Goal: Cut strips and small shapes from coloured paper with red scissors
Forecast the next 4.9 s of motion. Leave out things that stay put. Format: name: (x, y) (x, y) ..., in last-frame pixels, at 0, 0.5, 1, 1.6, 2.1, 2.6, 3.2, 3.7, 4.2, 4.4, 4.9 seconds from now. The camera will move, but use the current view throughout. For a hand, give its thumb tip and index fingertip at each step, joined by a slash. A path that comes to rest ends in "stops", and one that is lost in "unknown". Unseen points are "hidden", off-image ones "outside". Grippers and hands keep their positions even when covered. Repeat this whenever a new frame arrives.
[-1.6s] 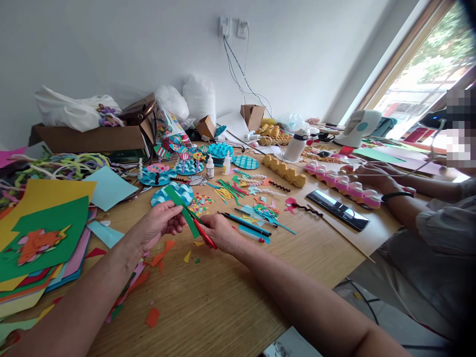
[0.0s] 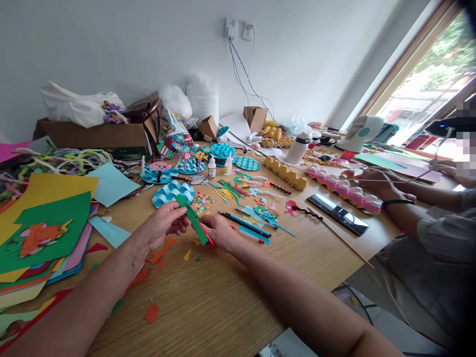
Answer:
red scissors: (204, 230) (202, 229) (203, 230) (202, 227) (202, 230) (203, 228) (206, 221) (204, 222) (225, 197) (211, 215) (226, 201)
green paper strip: (192, 217) (192, 219) (194, 222) (194, 224) (197, 231) (199, 235) (199, 232) (200, 227) (191, 210) (196, 219) (194, 211)
left hand: (193, 210)/(186, 214) (190, 206)/(183, 210) (192, 211)/(186, 215) (190, 207)/(185, 211) (194, 210)/(187, 215) (195, 212)/(190, 217) (189, 210)/(191, 207) (189, 207)/(189, 207) (179, 197)/(178, 198) (188, 200)/(185, 206) (184, 197)/(187, 201)
right hand: (194, 223)/(203, 235) (195, 223)/(203, 235) (194, 223)/(202, 236) (196, 222)/(204, 234) (194, 222)/(202, 234) (194, 222)/(202, 233) (197, 213)/(200, 231) (202, 213)/(210, 235) (212, 201)/(215, 203) (199, 222)/(202, 219) (219, 203)/(223, 205)

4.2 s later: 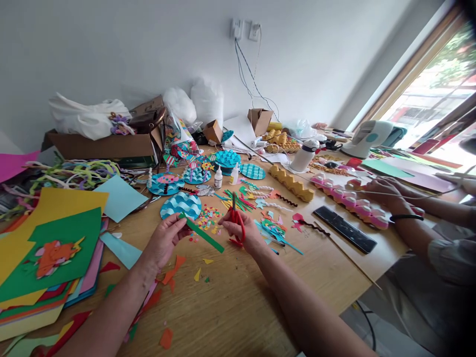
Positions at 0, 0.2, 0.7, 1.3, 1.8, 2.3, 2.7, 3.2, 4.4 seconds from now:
red scissors: (235, 218) (221, 236) (235, 220) (238, 196) (215, 230) (207, 226) (199, 222) (197, 222) (202, 237)
green paper strip: (202, 233) (207, 244) (205, 234) (202, 231) (188, 222) (177, 210) (173, 210) (173, 210) (144, 190)
left hand: (190, 220)/(188, 219) (199, 224)/(196, 230) (195, 220)/(197, 222) (192, 218)/(189, 222) (180, 211)/(178, 217) (190, 216)/(187, 222) (186, 217)/(185, 222) (187, 219)/(186, 223) (177, 210)/(176, 214)
right hand: (222, 224)/(225, 223) (209, 244)/(212, 240) (228, 222)/(232, 224) (236, 200)/(237, 202) (205, 239)/(210, 236) (192, 236)/(199, 232) (185, 229)/(191, 229) (183, 226)/(189, 231) (190, 235)/(202, 246)

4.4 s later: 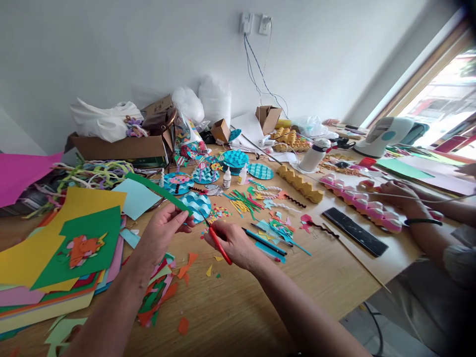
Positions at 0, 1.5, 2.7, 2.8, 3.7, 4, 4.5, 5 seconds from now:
green paper strip: (162, 192) (172, 197) (176, 199) (177, 199) (181, 201) stops
left hand: (193, 212)/(191, 214) (197, 217)/(198, 217) (197, 217)/(197, 220) (197, 216)/(196, 220) (198, 218)/(199, 220) stops

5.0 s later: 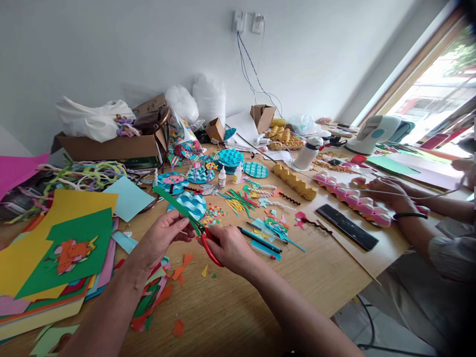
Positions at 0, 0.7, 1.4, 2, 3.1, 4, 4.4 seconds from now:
green paper strip: (176, 204) (176, 208) (179, 212) (179, 213) (182, 215) (187, 218) (190, 223)

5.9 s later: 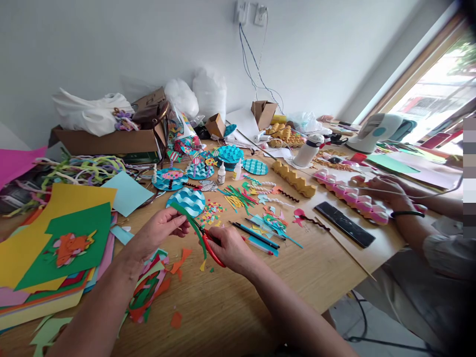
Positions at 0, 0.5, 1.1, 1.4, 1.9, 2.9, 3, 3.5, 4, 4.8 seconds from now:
green paper strip: (192, 221) (194, 225) (196, 226) (198, 229) (199, 230) (202, 236) (202, 237) (204, 244) (205, 247) (208, 257)
left hand: (190, 217)/(188, 223) (193, 222)/(192, 227) (193, 219)/(191, 224) (195, 222)/(194, 228) (194, 220)/(193, 225) (195, 220)/(194, 225) (194, 220)/(193, 224) (197, 225)/(194, 229) (196, 226)/(194, 231) (200, 232)/(200, 236)

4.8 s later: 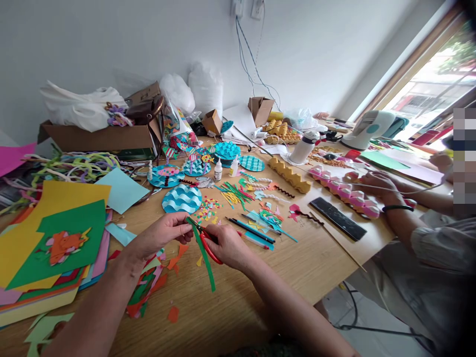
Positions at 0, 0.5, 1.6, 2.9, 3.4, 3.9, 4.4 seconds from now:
red scissors: (205, 241) (210, 236) (244, 182) (230, 196) (213, 212) (205, 221) (211, 221)
green paper strip: (204, 252) (205, 240) (206, 231) (200, 218) (187, 212) (190, 221) (180, 208)
left hand: (196, 227)/(196, 232) (192, 221)/(196, 218) (193, 217)/(195, 221) (184, 209)/(183, 215) (174, 201)/(179, 203) (193, 222)/(195, 218) (188, 211)/(188, 215)
right hand: (203, 239)/(208, 245) (200, 234)/(211, 245) (241, 176)/(240, 183) (214, 200)/(220, 199) (200, 225)/(204, 219) (195, 229)/(197, 229) (193, 232)/(199, 223)

